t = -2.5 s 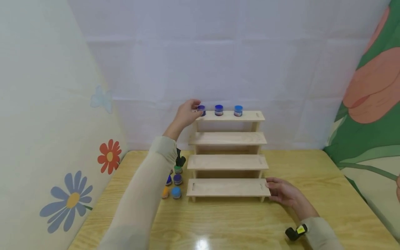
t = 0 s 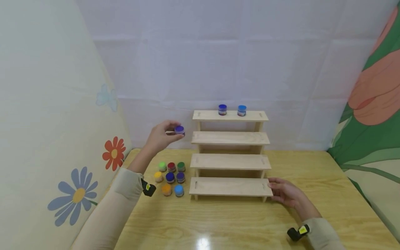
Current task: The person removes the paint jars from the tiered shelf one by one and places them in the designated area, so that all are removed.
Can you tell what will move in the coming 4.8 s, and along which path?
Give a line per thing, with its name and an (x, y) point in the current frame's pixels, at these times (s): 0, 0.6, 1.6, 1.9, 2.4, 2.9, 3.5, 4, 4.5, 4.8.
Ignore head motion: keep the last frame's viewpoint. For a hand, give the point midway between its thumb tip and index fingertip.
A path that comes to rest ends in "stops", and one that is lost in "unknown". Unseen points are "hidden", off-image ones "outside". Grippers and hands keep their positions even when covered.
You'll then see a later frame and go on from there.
purple paint jar: (179, 131) (168, 147) (158, 166) (155, 170) (153, 177) (153, 180) (153, 186) (153, 189) stops
left hand: (170, 130) (159, 145) (149, 163) (146, 168) (144, 174) (144, 177) (145, 184) (144, 187) (144, 175) (150, 158)

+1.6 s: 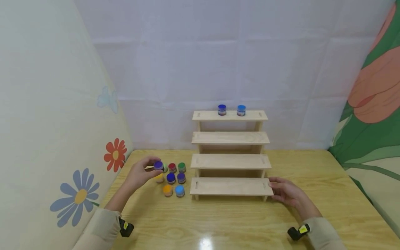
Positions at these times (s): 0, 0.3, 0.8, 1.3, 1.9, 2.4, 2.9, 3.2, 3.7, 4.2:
purple paint jar: (159, 166) (155, 171) (154, 177) (154, 181) (153, 187) (154, 189) stops
left hand: (150, 164) (147, 168) (145, 174) (145, 178) (146, 184) (145, 188) (145, 176) (151, 159) (166, 138) (177, 121)

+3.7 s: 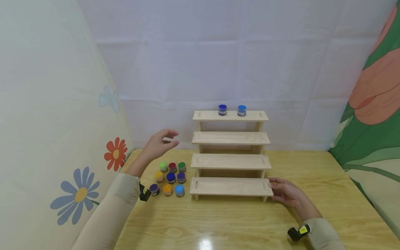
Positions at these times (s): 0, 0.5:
left hand: (167, 138) (177, 121)

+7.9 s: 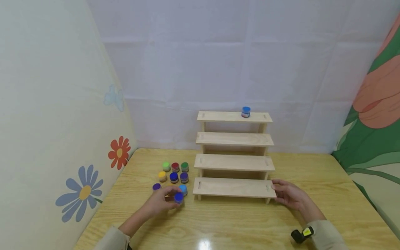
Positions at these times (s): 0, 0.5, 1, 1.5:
left hand: (169, 197) (171, 202) (189, 158) (209, 131)

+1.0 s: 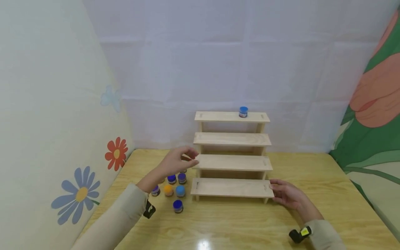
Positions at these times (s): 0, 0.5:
left hand: (186, 158) (207, 131)

